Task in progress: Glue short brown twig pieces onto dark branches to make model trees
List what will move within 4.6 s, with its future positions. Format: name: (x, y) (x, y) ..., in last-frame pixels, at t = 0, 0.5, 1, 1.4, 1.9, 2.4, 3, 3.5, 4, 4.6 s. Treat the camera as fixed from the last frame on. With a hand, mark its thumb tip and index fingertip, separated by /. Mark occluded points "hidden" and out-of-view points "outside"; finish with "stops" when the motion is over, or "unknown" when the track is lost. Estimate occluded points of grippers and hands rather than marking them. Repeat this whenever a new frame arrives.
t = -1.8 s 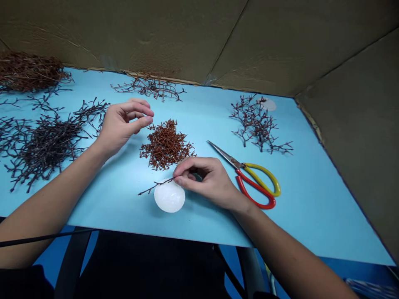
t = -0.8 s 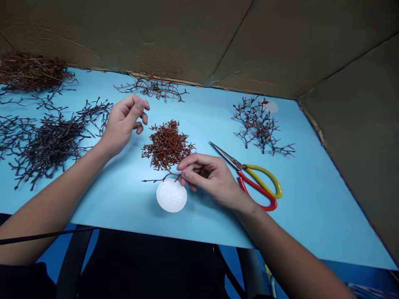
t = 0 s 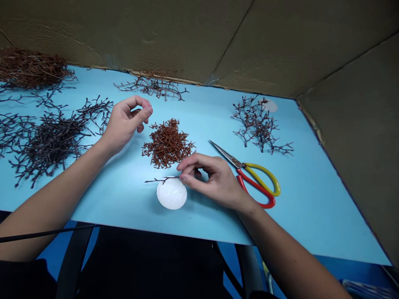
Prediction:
dark forked branch: (165, 179) (164, 180) (176, 156) (184, 151) (186, 152) (171, 175) (166, 178) (171, 177) (173, 177) (175, 175)
left hand: (160, 108)/(148, 112) (162, 110)/(150, 114) (161, 110)/(151, 115) (158, 105)/(152, 116) (157, 106)/(149, 114) (149, 95)/(144, 115) (154, 102)/(147, 112) (153, 100)/(147, 114) (155, 103)/(147, 114) (149, 95)/(142, 114)
right hand: (179, 175)/(178, 171) (178, 175)/(177, 172) (187, 157)/(185, 158) (196, 150)/(191, 150) (197, 153)/(194, 153) (185, 169)/(186, 169) (178, 172)/(178, 171) (185, 168)/(186, 169) (185, 168)/(187, 169) (187, 165)/(188, 166)

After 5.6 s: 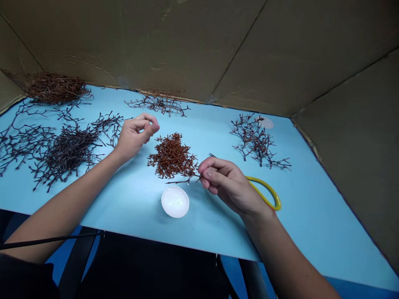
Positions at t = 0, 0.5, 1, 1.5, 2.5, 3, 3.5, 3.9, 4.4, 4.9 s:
dark forked branch: (185, 180) (186, 180) (187, 179) (192, 167) (200, 155) (215, 141) (206, 146) (203, 147) (202, 150) (199, 148)
short brown twig piece: hidden hidden hidden hidden hidden hidden hidden hidden (166, 149) (177, 147)
left hand: (162, 123)/(149, 142) (159, 120)/(148, 137) (163, 125)/(153, 131) (156, 116)/(148, 137) (146, 123)/(147, 123) (153, 128)/(151, 131) (154, 162)/(155, 158) (159, 157)/(156, 160) (171, 145)/(164, 151) (182, 142)/(176, 151)
right hand: (200, 171)/(199, 173) (201, 170)/(199, 172) (203, 169)/(201, 171) (209, 164)/(203, 161) (209, 159)/(207, 155) (215, 153)/(213, 151) (212, 155)/(210, 156) (212, 154)/(210, 160) (209, 152)/(210, 158) (204, 148)/(208, 152)

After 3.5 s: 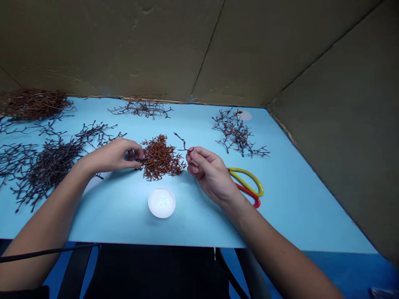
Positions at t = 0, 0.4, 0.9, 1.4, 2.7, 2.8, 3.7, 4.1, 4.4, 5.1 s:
dark forked branch: (184, 145) (181, 146) (181, 149) (177, 147) (184, 155) (183, 155) (182, 153) (180, 152) (179, 154) (166, 155)
short brown twig piece: hidden hidden (149, 152) (158, 148) (167, 162) (166, 162) (167, 162) (167, 157) (169, 154) (173, 158)
left hand: (141, 165)/(141, 161) (145, 161)/(143, 163) (153, 148)/(148, 154) (162, 143)/(158, 152) (162, 158)/(163, 161) (162, 159)/(164, 162) (168, 159)/(164, 164) (168, 151)/(162, 151) (171, 153)/(170, 150) (167, 159)/(166, 151)
right hand: (189, 152)/(189, 154) (189, 151)/(190, 157) (186, 149)/(189, 155) (182, 146)/(186, 150) (188, 157)/(196, 160) (188, 158)/(196, 160) (187, 152)/(190, 154) (182, 149)/(182, 162) (181, 150)/(178, 164) (177, 155)/(177, 167)

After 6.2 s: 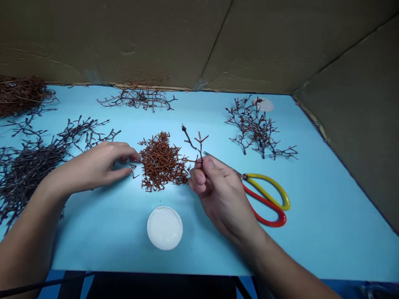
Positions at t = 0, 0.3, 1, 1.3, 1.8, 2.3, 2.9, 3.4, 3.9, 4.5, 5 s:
dark forked branch: (195, 148) (189, 149) (172, 162) (174, 167) (172, 168) (171, 172) (172, 170) (169, 175) stops
short brown twig piece: (133, 167) (139, 164) (155, 163) (155, 167) (155, 166) (156, 168) stops
left hand: (133, 168)/(140, 164) (139, 163)/(138, 168) (159, 158)/(156, 163) (161, 161)/(156, 166) (160, 161)/(157, 163) (162, 163)/(158, 167) (161, 166)/(156, 169) (159, 169)/(151, 172) (159, 168)/(151, 172) (161, 169)/(151, 173) (163, 167)/(152, 173)
right hand: (203, 154)/(200, 171) (201, 156)/(198, 173) (189, 165)/(189, 180) (187, 167)/(187, 180) (187, 167)/(186, 181) (184, 169)/(185, 181) (180, 174)/(187, 188) (175, 181)/(182, 192) (175, 181)/(181, 192) (172, 182)/(180, 193) (171, 184)/(180, 195)

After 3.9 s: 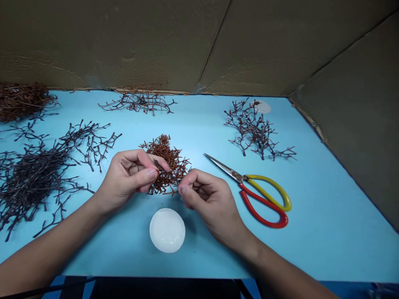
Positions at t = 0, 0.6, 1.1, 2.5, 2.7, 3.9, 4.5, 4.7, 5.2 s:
short brown twig piece: (158, 172) (160, 174) (160, 172) (160, 170) (161, 170) (162, 171) (152, 176) (152, 179) (156, 177)
left hand: (161, 170)/(153, 174) (163, 171)/(153, 175) (165, 169)/(154, 175) (162, 168)/(153, 172) (162, 168)/(154, 171) (162, 169)/(164, 164) (151, 174)/(170, 163) (155, 177)/(173, 164) (157, 178)/(161, 171)

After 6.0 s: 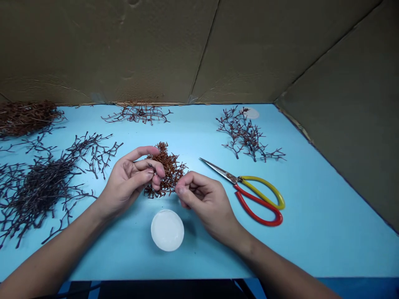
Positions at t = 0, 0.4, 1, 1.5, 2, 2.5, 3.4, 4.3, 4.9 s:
dark forked branch: (165, 179) (163, 178) (163, 174) (177, 166) (184, 158) (179, 163) (173, 177) stops
short brown twig piece: hidden hidden hidden (180, 155) (192, 153) (187, 161) hidden hidden hidden
short brown twig piece: (154, 172) (153, 170) (155, 169) (168, 157) (174, 152) hidden hidden hidden hidden
short brown twig piece: hidden hidden hidden (136, 185) (141, 183) (161, 170) (166, 175) (166, 175) (169, 178)
left hand: (159, 171)/(158, 153) (158, 168)/(153, 151) (158, 168)/(152, 149) (138, 173)/(144, 171) (141, 185)/(139, 190) (162, 171)/(162, 161) (167, 170)/(164, 169) (167, 171)/(163, 170) (167, 179)/(167, 176)
right hand: (174, 183)/(178, 192) (171, 186)/(175, 194) (173, 182)/(176, 191) (183, 169)/(184, 174) (189, 164)/(189, 170) (186, 174)/(182, 168) (177, 185)/(173, 176) (176, 180)/(175, 178) (176, 181)/(178, 190)

